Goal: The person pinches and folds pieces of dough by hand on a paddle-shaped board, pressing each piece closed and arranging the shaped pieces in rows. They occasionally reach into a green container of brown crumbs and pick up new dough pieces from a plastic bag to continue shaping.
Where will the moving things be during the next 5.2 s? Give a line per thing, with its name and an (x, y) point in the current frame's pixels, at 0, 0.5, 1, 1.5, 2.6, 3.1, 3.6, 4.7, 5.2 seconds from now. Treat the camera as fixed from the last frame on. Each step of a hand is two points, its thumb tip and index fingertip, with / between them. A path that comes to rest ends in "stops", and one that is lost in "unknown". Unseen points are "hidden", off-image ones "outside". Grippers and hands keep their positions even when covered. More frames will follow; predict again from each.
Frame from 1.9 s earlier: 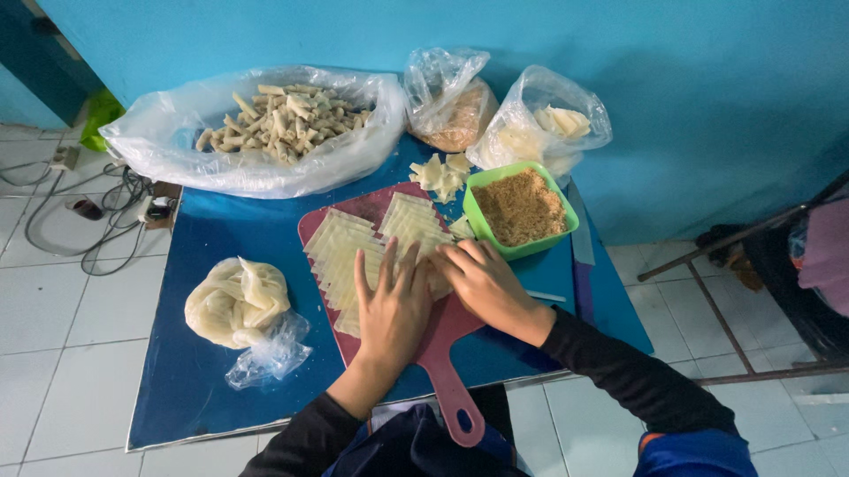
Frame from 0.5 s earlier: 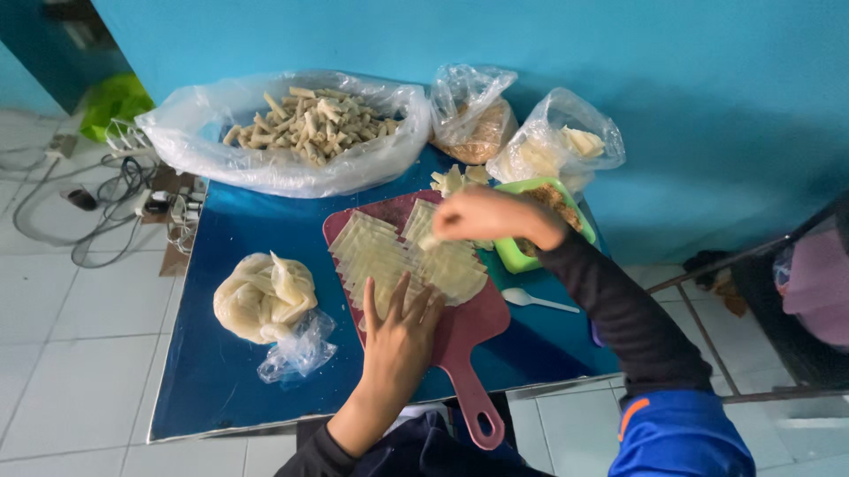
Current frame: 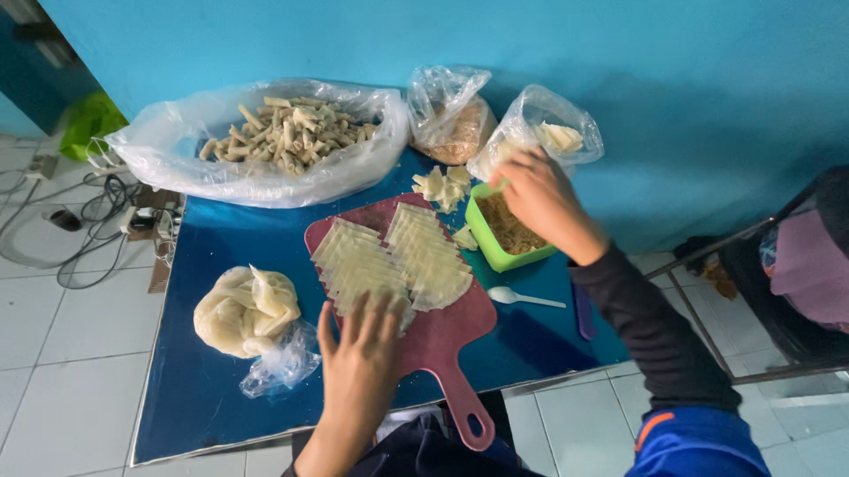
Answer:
thin pale dough wrapper: (389, 305) (389, 305) (389, 305) (389, 305) (381, 331) (389, 325) (392, 320) (380, 327) (381, 324)
left hand: (388, 347)/(396, 301) (350, 341)/(341, 322) (358, 334)/(349, 328) (364, 338)/(342, 341) (371, 338)/(362, 333) (379, 330)/(371, 312) (380, 330)/(376, 319) (384, 331)/(363, 306) (381, 337)/(363, 320)
right hand: (507, 183)/(498, 182) (504, 222)/(509, 225) (506, 219)/(511, 218) (413, 285)/(414, 280) (389, 326)/(392, 315) (399, 316)/(399, 305) (411, 313)/(415, 306) (400, 328)/(393, 314) (409, 335)/(391, 326)

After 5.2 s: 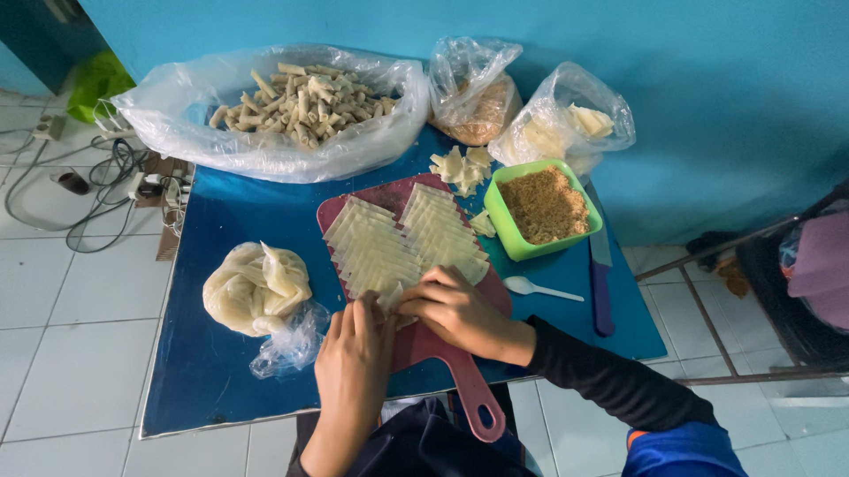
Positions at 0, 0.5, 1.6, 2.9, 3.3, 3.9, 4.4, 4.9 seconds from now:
thin pale dough wrapper: (394, 310) (393, 306) (388, 304) (392, 306) (390, 308) (389, 305) (390, 303) (385, 288)
left hand: (390, 319)/(372, 302) (377, 345)/(399, 314) (381, 310)/(374, 300) (381, 310)/(376, 304) (377, 320)/(378, 298) (368, 327)/(374, 287) (372, 318)/(375, 284) (374, 308)/(362, 270)
right hand: (418, 319)/(401, 310) (415, 316)/(402, 310) (398, 306)/(396, 296) (400, 306)/(399, 295) (404, 310)/(398, 298) (406, 305)/(391, 284) (409, 299)/(396, 282) (407, 292)/(397, 278)

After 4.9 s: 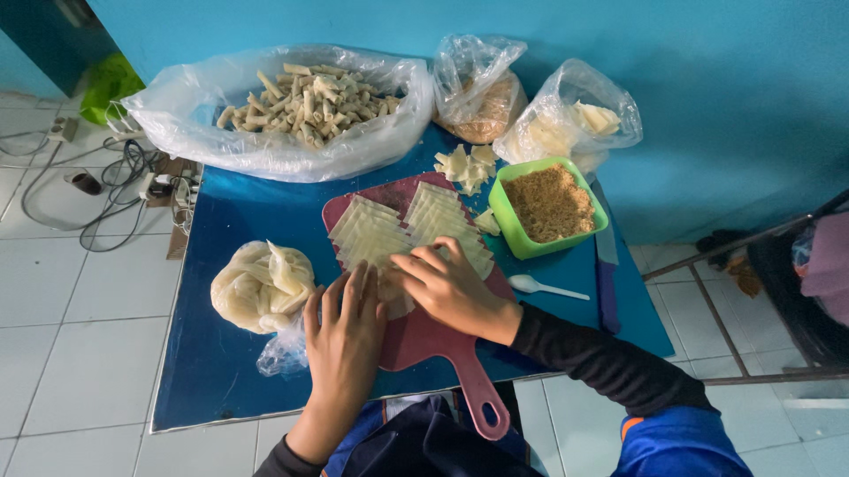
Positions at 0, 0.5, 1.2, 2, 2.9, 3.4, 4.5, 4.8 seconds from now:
thin pale dough wrapper: (390, 286) (392, 243) hidden hidden hidden hidden hidden hidden
thin pale dough wrapper: hidden (396, 289) (396, 289) (396, 289) (386, 305) (382, 305) (395, 295) (395, 296)
left hand: (379, 306)/(367, 268) (383, 307)/(365, 273) (380, 304)/(369, 275) (372, 308)/(358, 313) (374, 312)/(357, 317) (383, 310)/(356, 312) (380, 298)/(368, 302) (400, 298)/(383, 291)
right hand: (412, 291)/(402, 276) (401, 246)/(396, 239) (512, 159)/(516, 159) (526, 210)/(529, 209) (390, 304)/(383, 294) (392, 307)/(383, 297) (548, 219)/(549, 207) (547, 211)/(551, 207)

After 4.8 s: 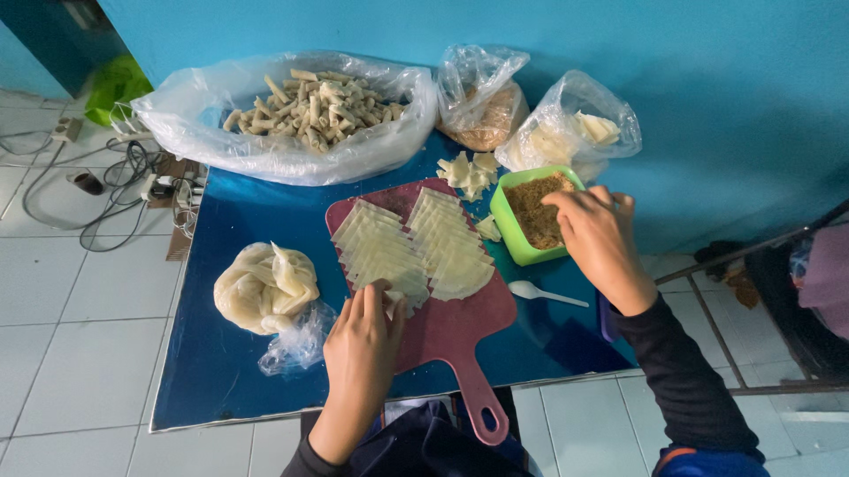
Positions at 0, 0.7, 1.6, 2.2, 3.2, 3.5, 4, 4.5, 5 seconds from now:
left hand: (401, 302)/(383, 294) (387, 328)/(394, 301) (386, 342)/(399, 299) (388, 337)/(397, 310) (381, 332)/(395, 309) (383, 308)/(379, 299) (384, 307)/(384, 295) (376, 322)/(388, 294) (378, 315)/(386, 288)
right hand: (547, 219)/(551, 215) (566, 219)/(560, 208) (423, 294)/(427, 286) (415, 306)/(404, 299) (416, 319)/(403, 301) (401, 308)/(401, 295) (405, 299)/(400, 284) (405, 305)/(401, 290) (402, 296)/(398, 284)

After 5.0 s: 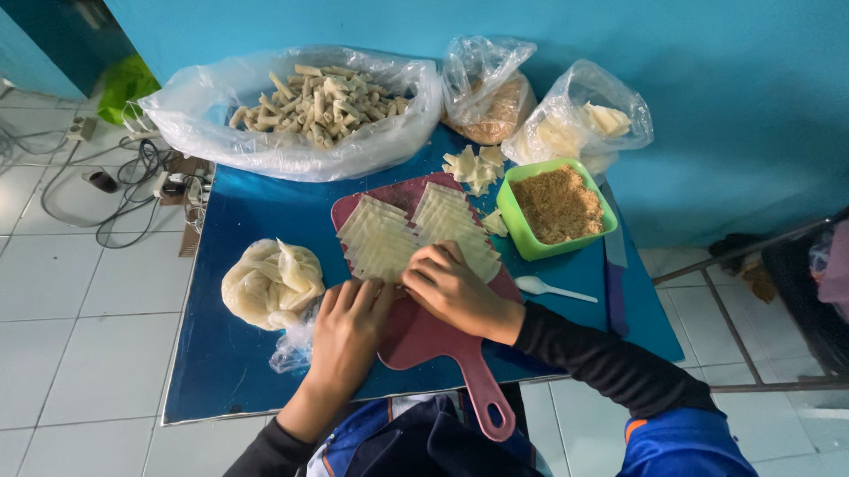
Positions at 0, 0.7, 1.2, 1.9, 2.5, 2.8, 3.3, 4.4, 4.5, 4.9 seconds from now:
thin pale dough wrapper: (399, 288) (396, 283) (397, 284) (393, 274) (402, 242) hidden hidden hidden hidden hidden
left hand: (384, 310)/(392, 284) (376, 306)/(381, 270) (382, 295)/(381, 274) (380, 288)/(378, 259) (382, 287)/(367, 259) (376, 285)/(367, 258) (420, 306)/(425, 283) (444, 292)/(424, 277) (444, 292)/(426, 282) (442, 287)/(431, 281)
right hand: (408, 292)/(404, 280) (411, 285)/(402, 272) (409, 285)/(400, 271) (412, 283)/(400, 269) (410, 249)/(406, 237) (429, 125)/(436, 97) (555, 228)/(561, 224) (465, 272)/(464, 260) (459, 281)/(459, 267) (464, 285)/(454, 273)

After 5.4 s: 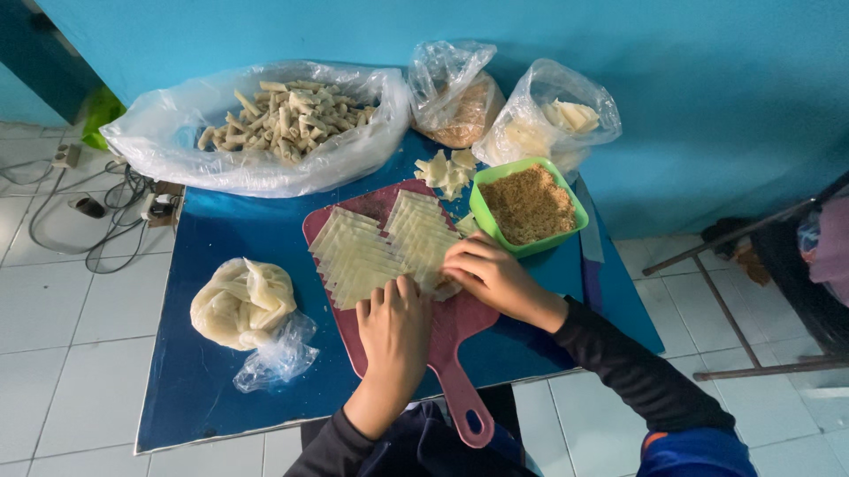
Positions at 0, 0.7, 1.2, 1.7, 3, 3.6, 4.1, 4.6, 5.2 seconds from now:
thin pale dough wrapper: (439, 280) (444, 278) (456, 273) (445, 275) (447, 282) (448, 284) (448, 272) stops
left hand: (423, 294)/(408, 287) (428, 293)/(421, 281) (450, 287)/(437, 280) (444, 324)/(453, 295) (430, 282)/(432, 267) (425, 302)/(435, 278) (431, 310)/(449, 278) stops
right hand: (447, 274)/(445, 266) (455, 278)/(444, 266) (472, 274)/(475, 262) (461, 273)/(469, 266) (454, 283)/(449, 278) (457, 282)/(453, 276) (460, 281)/(458, 259) (451, 283)/(453, 269) (456, 285)/(451, 276)

